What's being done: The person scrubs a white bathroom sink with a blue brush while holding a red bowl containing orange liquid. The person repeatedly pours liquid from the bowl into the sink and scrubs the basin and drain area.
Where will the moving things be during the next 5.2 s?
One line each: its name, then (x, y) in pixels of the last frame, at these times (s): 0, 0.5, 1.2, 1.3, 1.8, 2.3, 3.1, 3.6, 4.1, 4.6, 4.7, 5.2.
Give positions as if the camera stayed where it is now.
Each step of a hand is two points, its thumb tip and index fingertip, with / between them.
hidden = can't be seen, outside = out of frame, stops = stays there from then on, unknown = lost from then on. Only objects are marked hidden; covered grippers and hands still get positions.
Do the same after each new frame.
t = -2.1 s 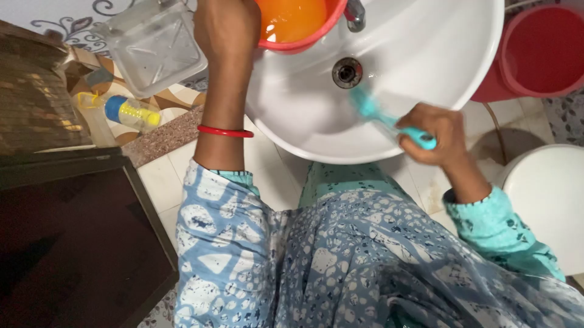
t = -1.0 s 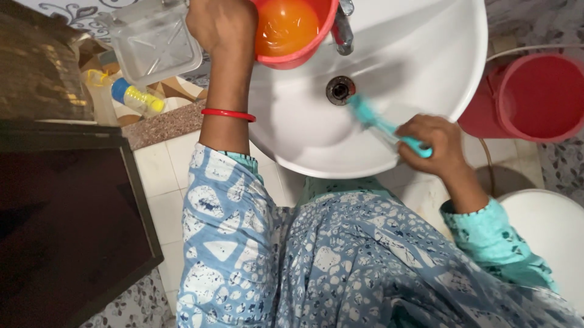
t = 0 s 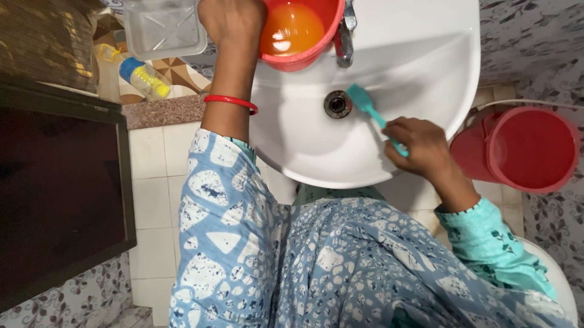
red plastic bowl with handle: (294, 22) (293, 18) (298, 12) (297, 14) (299, 17) (306, 29) (305, 26) (301, 22) stops
turquoise scrub brush: (378, 118) (372, 119) (407, 99) (391, 118) (416, 140) (440, 152) (338, 119) (335, 127) (324, 150) (345, 123) (349, 120) (330, 145)
left hand: outside/(243, 3) outside/(244, 0) outside outside outside outside/(253, 3) (255, 3)/(255, 12) (251, 8)/outside stops
right hand: (388, 143)/(386, 133) (382, 146)/(379, 135) (397, 130)/(401, 127) (386, 140)/(389, 135) (430, 154)/(428, 143) (469, 159)/(465, 145) (348, 142)/(348, 131) (334, 156)/(330, 140) (322, 177)/(324, 167) (336, 150)/(339, 149) (337, 149)/(339, 146) (329, 162)/(332, 160)

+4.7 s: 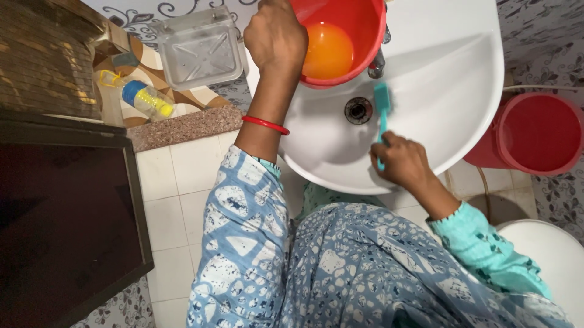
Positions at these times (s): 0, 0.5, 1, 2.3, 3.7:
turquoise scrub brush: (382, 127) (365, 153) (349, 161) (331, 136) (355, 129)
left hand: (280, 21)/(275, 14) (280, 23)/(275, 14) (283, 17)/(284, 23) (284, 20)/(285, 31) (286, 21)/(289, 34)
right hand: (373, 156)/(374, 153) (367, 170)/(369, 167) (360, 181)/(360, 175) (345, 166)/(344, 159) (357, 162)/(356, 147)

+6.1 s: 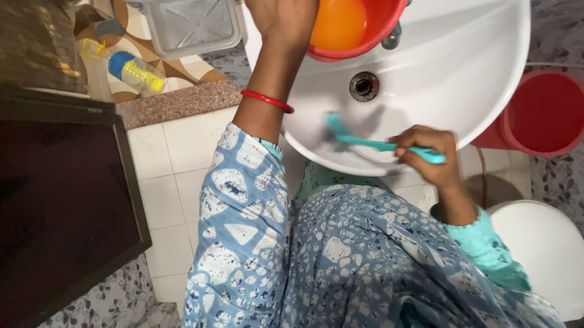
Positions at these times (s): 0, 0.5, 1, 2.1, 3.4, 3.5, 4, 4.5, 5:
red plastic bowl with handle: hidden (342, 8) (338, 4) (329, 2) (328, 6) (330, 6) (336, 9) stops
turquoise scrub brush: (382, 146) (407, 136) (368, 137) (396, 106) (373, 105) (379, 98) (364, 95) (352, 96) (342, 100)
right hand: (404, 152)/(401, 150) (415, 154)/(413, 138) (372, 163)/(374, 147) (379, 142)/(380, 132) (388, 145)/(378, 125) (401, 131)/(392, 109) (386, 111)/(385, 107) (376, 111)/(372, 101) (365, 113)/(362, 107)

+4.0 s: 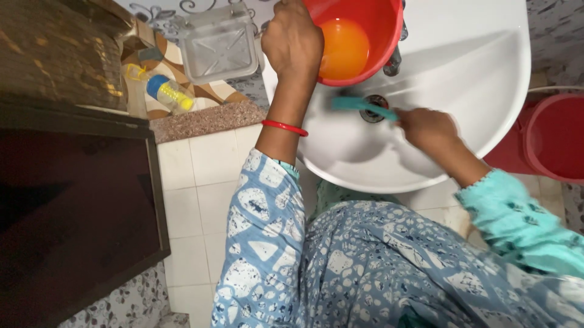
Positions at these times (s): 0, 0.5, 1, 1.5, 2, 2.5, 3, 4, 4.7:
red plastic bowl with handle: (349, 32) (350, 32) (348, 32) (340, 31) (340, 24) (337, 23) (341, 26) (346, 30) (347, 30)
turquoise scrub brush: (378, 110) (365, 111) (356, 115) (429, 104) (444, 90) (457, 75) (449, 81) (443, 148) (455, 124)
left hand: (296, 22)/(292, 16) (300, 23)/(291, 4) (298, 20)/(292, 9) (295, 23)/(287, 5) (296, 22)/(288, 3) (294, 20)/(285, 2) (296, 23)/(289, 6) (305, 19)/(296, 2) (298, 19)/(293, 7)
right hand: (399, 126)/(399, 122) (389, 125)/(385, 116) (379, 128)/(376, 122) (447, 120)/(441, 110) (469, 103)/(467, 100) (486, 82)/(484, 78) (482, 84)/(483, 75) (482, 148)/(475, 141) (487, 148)/(468, 125)

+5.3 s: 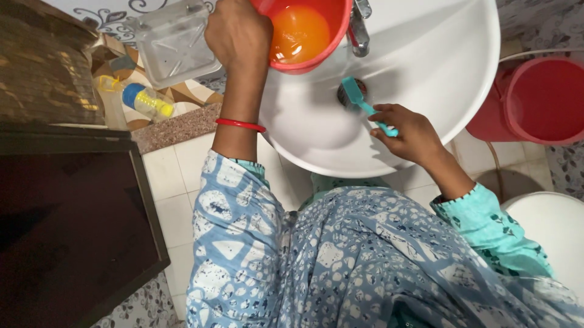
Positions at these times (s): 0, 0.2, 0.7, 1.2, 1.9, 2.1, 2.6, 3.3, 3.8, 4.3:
turquoise scrub brush: (370, 108) (359, 127) (325, 152) (328, 118) (381, 113) (344, 143) (336, 140) (385, 102) (369, 115) (379, 123)
left hand: (247, 18)/(244, 15) (248, 20)/(244, 17) (246, 15)/(248, 18) (245, 16)/(246, 17) (244, 16)/(242, 14) (244, 15)/(242, 14) (244, 18)/(240, 13) (247, 23)/(231, 4) (247, 22)/outside (250, 18)/outside
right hand: (376, 135)/(376, 120) (362, 149)/(363, 140) (337, 171)/(334, 161) (339, 149)/(336, 143) (389, 138)/(386, 133) (361, 164)/(359, 158) (357, 160)/(355, 155) (381, 141)/(379, 134) (374, 146)/(374, 141) (367, 150)/(375, 150)

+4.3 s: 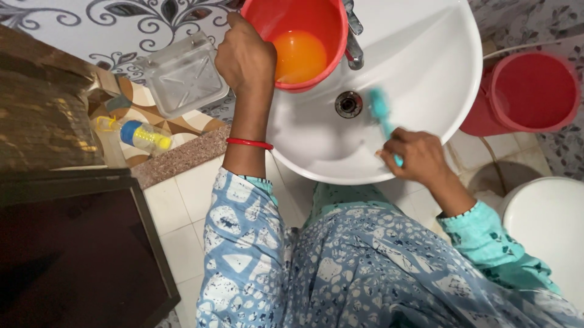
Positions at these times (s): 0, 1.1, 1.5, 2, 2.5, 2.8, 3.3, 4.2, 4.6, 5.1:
red plastic bowl with handle: (295, 39) (288, 34) (286, 36) (282, 35) (281, 36) (285, 39) (290, 51) (276, 50) stops
turquoise scrub brush: (387, 128) (383, 135) (384, 139) (403, 130) (420, 101) (392, 140) (379, 132) (307, 152) (335, 134) (340, 130)
left hand: (253, 44)/(238, 29) (247, 42)/(233, 30) (242, 42)/(228, 30) (239, 42)/(222, 30) (241, 44)/(224, 32) (240, 46)/(225, 33) (244, 56)/(229, 42) (235, 64)/(229, 53) (282, 96)/(217, 63) (306, 106)/(245, 61)
right hand: (378, 154)/(386, 153) (379, 158)/(385, 156) (390, 158)/(396, 156) (399, 151)/(405, 150) (414, 128)/(419, 128) (397, 155)/(402, 154) (383, 150)/(383, 147) (327, 177)/(322, 166) (340, 161)/(337, 150) (344, 155)/(341, 144)

